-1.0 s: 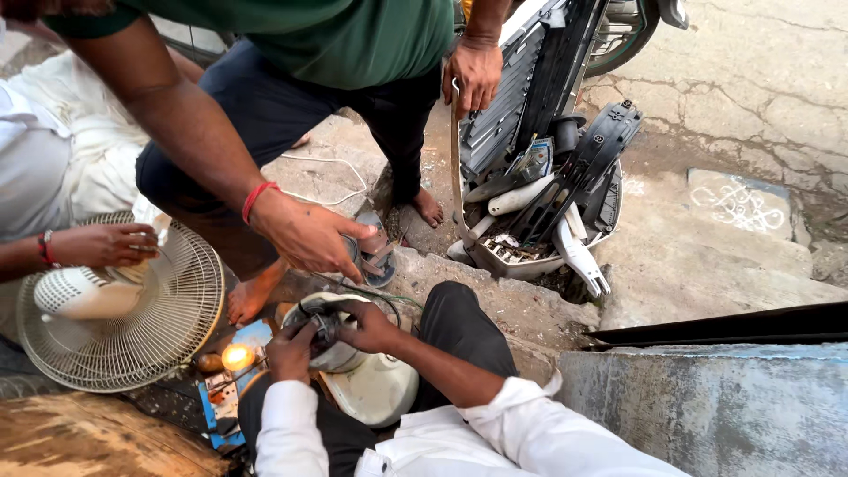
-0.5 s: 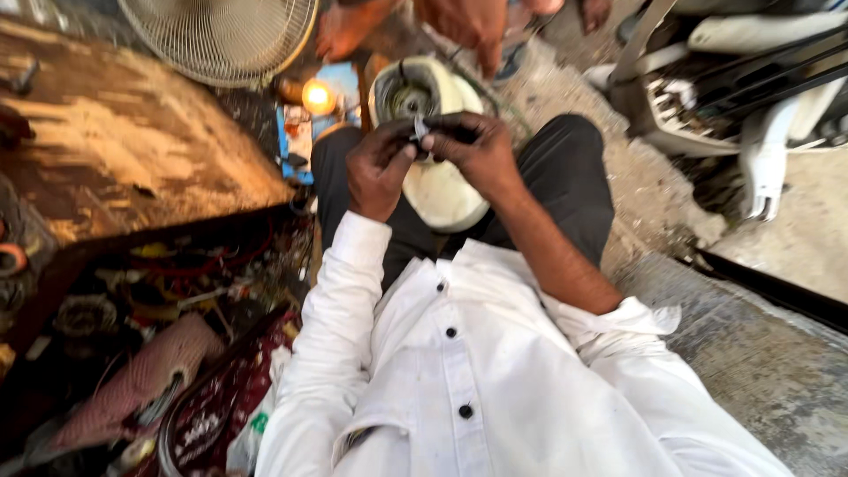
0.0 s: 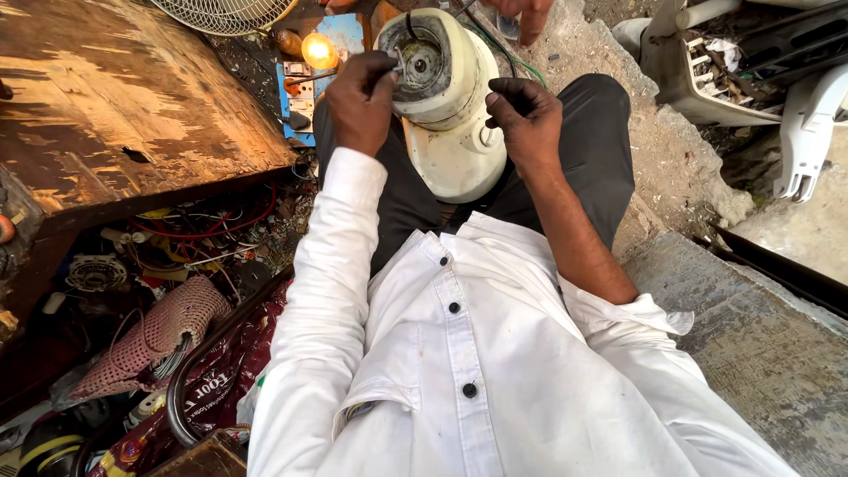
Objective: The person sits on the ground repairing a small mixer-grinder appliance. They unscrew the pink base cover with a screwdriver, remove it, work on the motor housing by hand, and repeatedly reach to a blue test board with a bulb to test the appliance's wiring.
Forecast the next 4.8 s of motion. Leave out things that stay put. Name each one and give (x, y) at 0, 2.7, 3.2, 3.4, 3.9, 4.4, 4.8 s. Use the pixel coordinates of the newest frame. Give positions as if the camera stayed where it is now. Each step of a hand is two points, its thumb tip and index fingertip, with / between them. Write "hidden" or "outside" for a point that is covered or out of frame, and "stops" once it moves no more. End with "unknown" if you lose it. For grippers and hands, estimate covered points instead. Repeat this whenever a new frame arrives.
small hammer with metal rod handle: hidden hidden hidden (342, 216) (369, 185) (330, 154) (391, 75)
small red cap: hidden hidden hidden (379, 203) (379, 203) (326, 125) (347, 104)

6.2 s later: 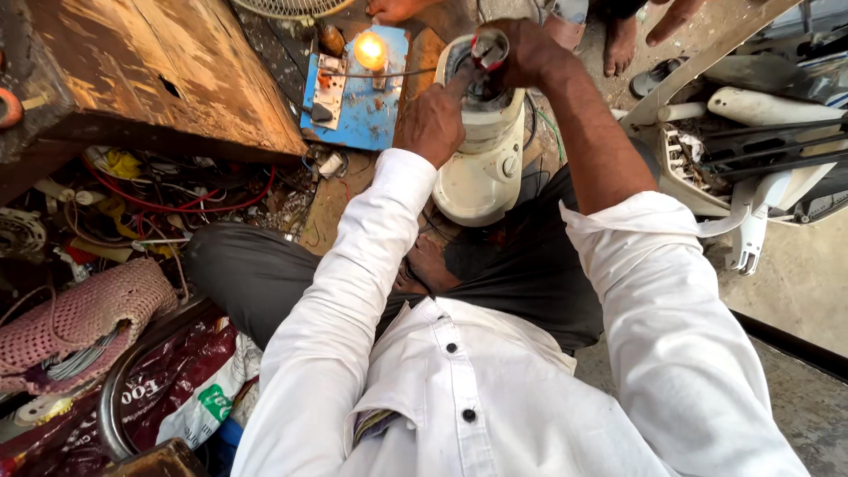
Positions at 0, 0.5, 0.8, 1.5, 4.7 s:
small hammer with metal rod handle: (460, 77) (456, 78) (462, 83) (359, 219) (333, 225)
small red cap: (490, 61) (485, 64) (469, 101) (434, 184) (433, 246)
left hand: (449, 106)/(467, 69) (451, 104)/(463, 69) (456, 105)/(468, 69) (392, 201)/(395, 193) (105, 42)/(13, 8)
right hand: (476, 94)/(471, 36) (478, 93)/(475, 44) (480, 89)/(472, 39) (429, 196)/(439, 161) unknown

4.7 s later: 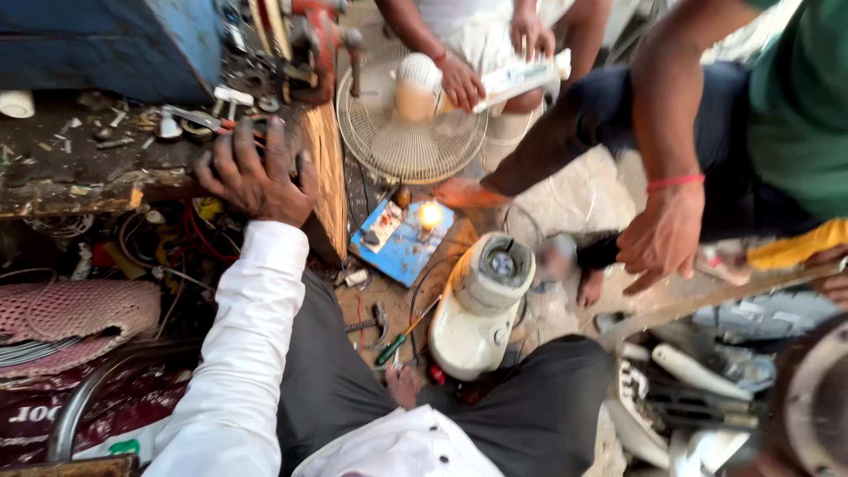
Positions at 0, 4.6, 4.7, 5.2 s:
left hand: (298, 152)/(273, 120) (359, 266)/(351, 241) (391, 326)/(395, 296) (354, 323)/(354, 321)

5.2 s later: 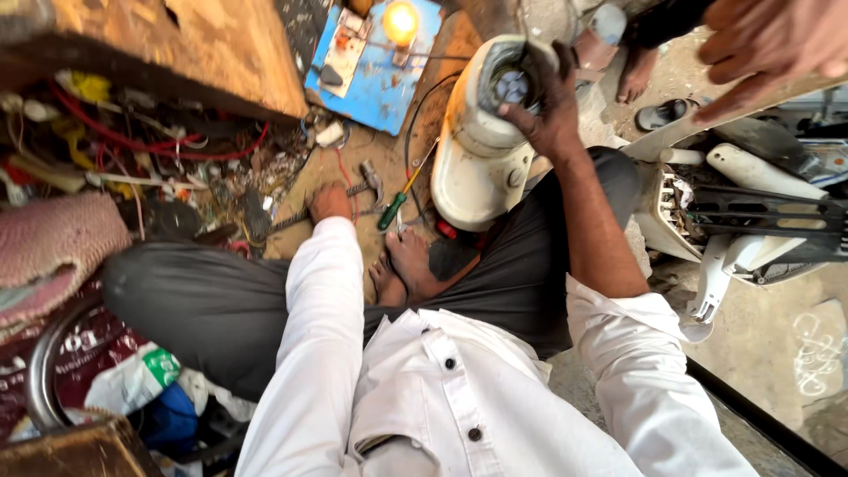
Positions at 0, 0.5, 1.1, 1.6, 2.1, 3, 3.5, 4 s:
small hammer with metal rod handle: (338, 199) (455, 136) (572, 108) (554, 94) (545, 100) (331, 190) (333, 203) (361, 203)
left hand: (342, 182)/(343, 179) (402, 152)/(398, 117) (467, 129)/(489, 88) (465, 123)/(487, 81) (468, 120)/(491, 81) (348, 185)/(376, 161) (346, 200)/(349, 194) (350, 197)/(349, 198)
right hand: (492, 108)/(534, 40) (523, 87)/(546, 31) (541, 62)/(545, 29) (540, 59)/(544, 25) (539, 55)/(546, 21) (506, 98)/(523, 72) (509, 84)/(534, 90) (519, 81)/(532, 79)

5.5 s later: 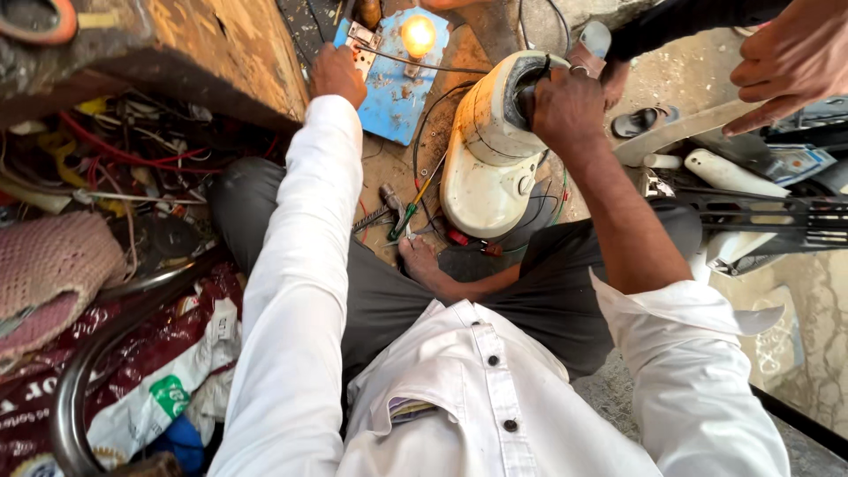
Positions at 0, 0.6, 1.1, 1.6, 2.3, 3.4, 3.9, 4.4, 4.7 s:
cream mixer-grinder base: (496, 148) (492, 144) (493, 143) (501, 143) (508, 133) stops
orange plug with black cord: (358, 46) (358, 46) (358, 46) (358, 46) (358, 46) (358, 46) (346, 57) (335, 67) (328, 73)
left hand: (362, 63)/(352, 49) (350, 60)/(351, 60) (347, 83)/(352, 77) (355, 104)/(355, 74) (355, 65)/(355, 69) (365, 53)/(351, 50) unknown
right hand: (529, 85)/(542, 90) (534, 86)/(553, 98) (526, 93)/(546, 88) (529, 87)/(543, 88) (381, 152)/(366, 107) (381, 173)/(368, 114) (376, 178)/(363, 108) (376, 145)/(364, 110) (377, 179)/(368, 116)

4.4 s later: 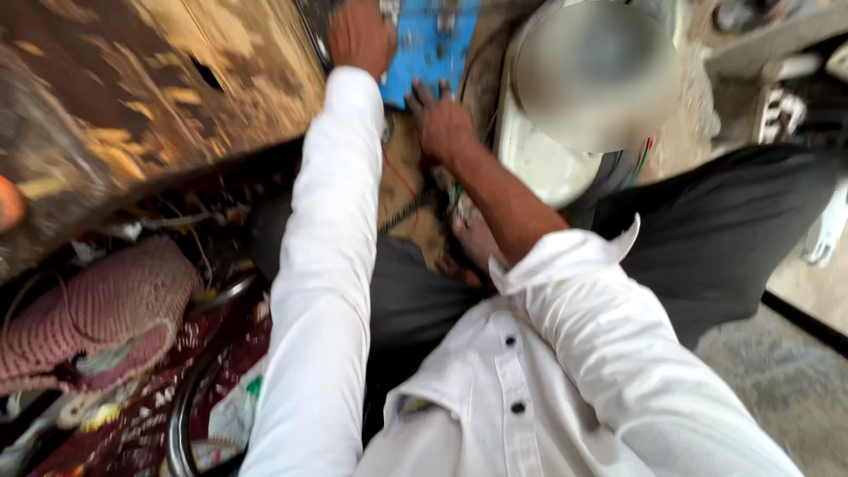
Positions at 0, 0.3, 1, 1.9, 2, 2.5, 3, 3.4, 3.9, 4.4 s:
cream mixer-grinder base: (576, 113) (576, 113) (576, 113) (576, 113) (595, 108) (611, 114) (606, 111) (612, 121) (605, 123) (604, 119)
orange plug with black cord: (355, 37) (350, 44) hidden (361, 62) (371, 64) stops
left hand: (387, 1)/outside (363, 44)/(352, 36) (370, 56)/(360, 50) (403, 73)/(381, 39) (446, 92)/(427, 72) (563, 184)/(549, 108) (557, 180)/(543, 102) (563, 187)/(548, 105) (559, 190)/(547, 111) (557, 188)/(546, 112)
right hand: (417, 121)/(398, 79) (423, 159)/(403, 86) (424, 171)/(402, 86) (539, 166)/(543, 152) (599, 140)/(608, 131) (606, 119)/(618, 103) (602, 131)/(616, 102) (619, 123)/(619, 107) (615, 116)/(625, 122) (604, 124)/(616, 121)

